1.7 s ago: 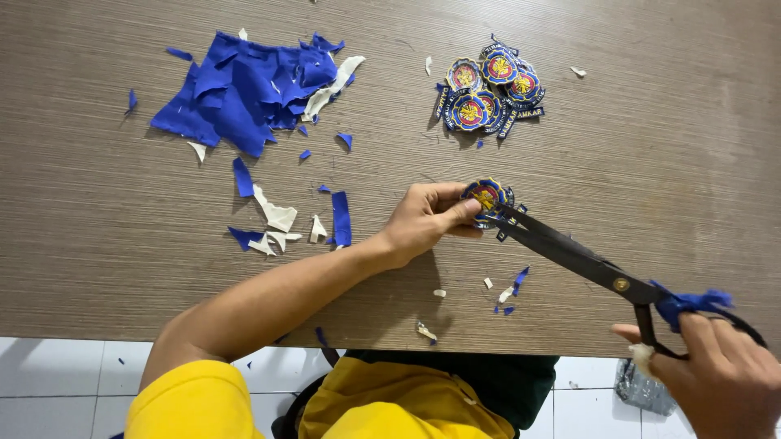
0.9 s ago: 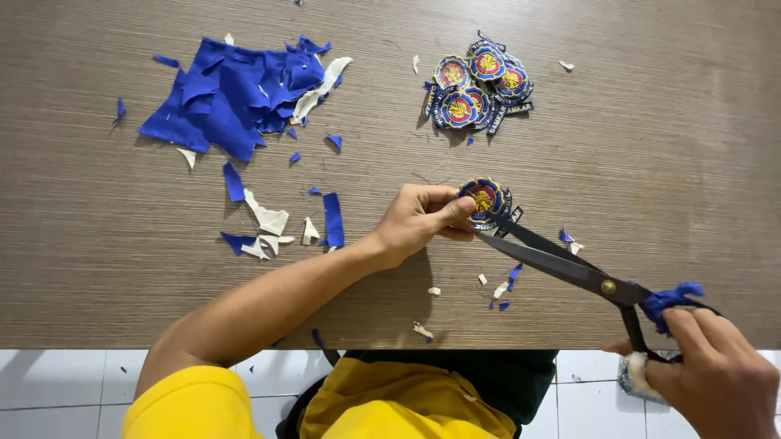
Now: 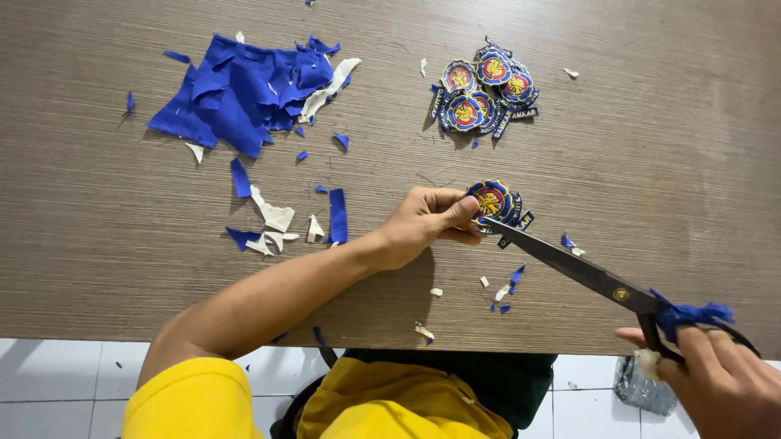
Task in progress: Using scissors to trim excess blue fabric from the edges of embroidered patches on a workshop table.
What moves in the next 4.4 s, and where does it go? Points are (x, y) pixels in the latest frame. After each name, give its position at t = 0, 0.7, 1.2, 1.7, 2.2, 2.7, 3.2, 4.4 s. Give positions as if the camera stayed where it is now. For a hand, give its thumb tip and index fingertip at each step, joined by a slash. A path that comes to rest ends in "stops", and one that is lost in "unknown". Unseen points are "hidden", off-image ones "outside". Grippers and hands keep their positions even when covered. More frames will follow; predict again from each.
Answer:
large black tailor scissors: (621, 294) (531, 203) (496, 196) (513, 191) stops
round embroidered patch with text tab: (493, 204) (458, 204) (463, 181) (489, 192) (511, 204) (497, 181) (498, 182) (477, 188)
left hand: (474, 205)/(481, 221) (457, 178)/(457, 188) (462, 177)/(464, 150) (479, 172)/(475, 181) (491, 189)/(490, 186) (476, 184)/(473, 171) (485, 188)/(479, 164) (486, 184)/(483, 171)
right hand: (633, 345)/(661, 355) (536, 270)/(559, 240) (530, 263)/(535, 228) (480, 214)/(497, 167) (535, 165)/(530, 185) (530, 172)/(534, 166) (536, 177)/(534, 174) (565, 162)/(546, 177)

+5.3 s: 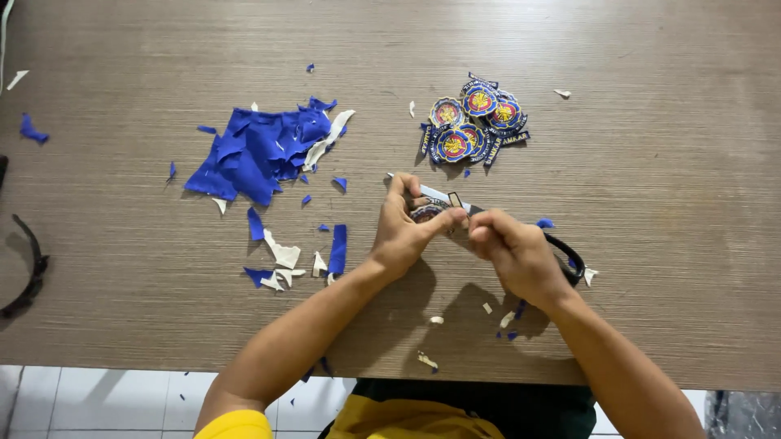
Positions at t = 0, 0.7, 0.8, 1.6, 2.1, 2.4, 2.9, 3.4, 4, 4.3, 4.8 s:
round embroidered patch with text tab: (430, 213) (433, 205) (431, 203) (434, 202) (449, 205) (458, 212) (454, 200) (454, 207) (465, 208) (461, 208) (459, 198)
left hand: (466, 212)/(426, 195) (435, 187)/(444, 176) (442, 202)/(440, 175) (446, 205)/(446, 185) (458, 205)/(454, 187) (463, 210)/(466, 196) (455, 197)/(457, 183) (459, 203)/(462, 188) (468, 211)/(468, 194) (462, 204)/(456, 204) (453, 196)/(459, 184)
right hand: (471, 235)/(464, 238) (569, 157)/(594, 149) (586, 153)/(598, 156) (610, 158)/(621, 156) (495, 197)/(497, 187) (467, 206)/(469, 202) (521, 192)/(504, 205) (464, 207)/(470, 207) (547, 157)/(559, 164) (575, 148)/(601, 154) (566, 158)/(579, 160)

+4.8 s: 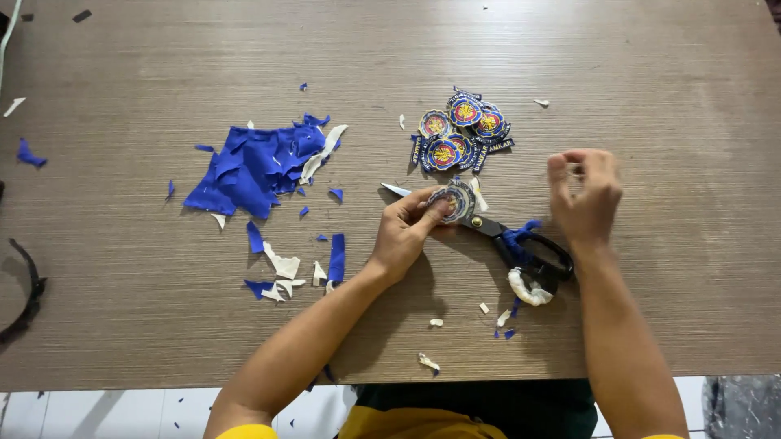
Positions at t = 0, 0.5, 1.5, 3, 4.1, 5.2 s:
round embroidered patch with text tab: (453, 202) (450, 209) (434, 189) (451, 208) (458, 216) (467, 225)
left hand: (447, 201)/(451, 190) (445, 203)/(448, 198) (433, 197)/(437, 182) (448, 212)/(454, 203) (457, 224)/(465, 216) (464, 229)/(472, 222)
right hand: (551, 162)/(563, 163) (477, 211)/(485, 210) (554, 148)/(544, 161) (549, 154)/(544, 167) (537, 166)/(537, 180) (526, 164)/(535, 174)

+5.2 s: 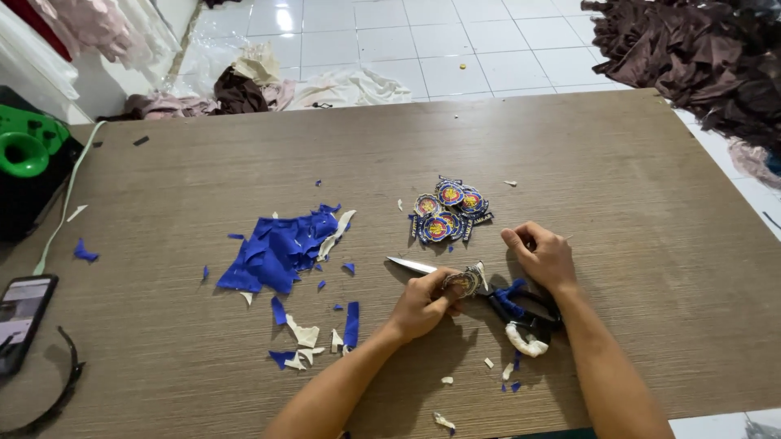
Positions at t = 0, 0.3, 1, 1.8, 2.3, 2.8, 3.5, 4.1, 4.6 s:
round embroidered patch with text tab: (463, 283) (455, 277) (445, 269) (431, 251) (431, 251) (429, 243) (405, 241) (422, 244) (437, 224)
white-backed blue sheet of embroidered patches: hidden hidden hidden hidden hidden hidden (451, 334) (436, 325) (436, 325)
left hand: (461, 286)/(466, 280) (456, 283)/(461, 274) (445, 273)/(449, 264) (429, 258)/(431, 247) (430, 251)/(430, 241) (424, 247)/(425, 237) (406, 245)/(404, 237) (414, 247)/(417, 253) (377, 234)/(388, 244)
right hand: (505, 231)/(513, 239) (503, 234)/(512, 238) (553, 216)/(544, 230) (626, 295)/(612, 306) unknown

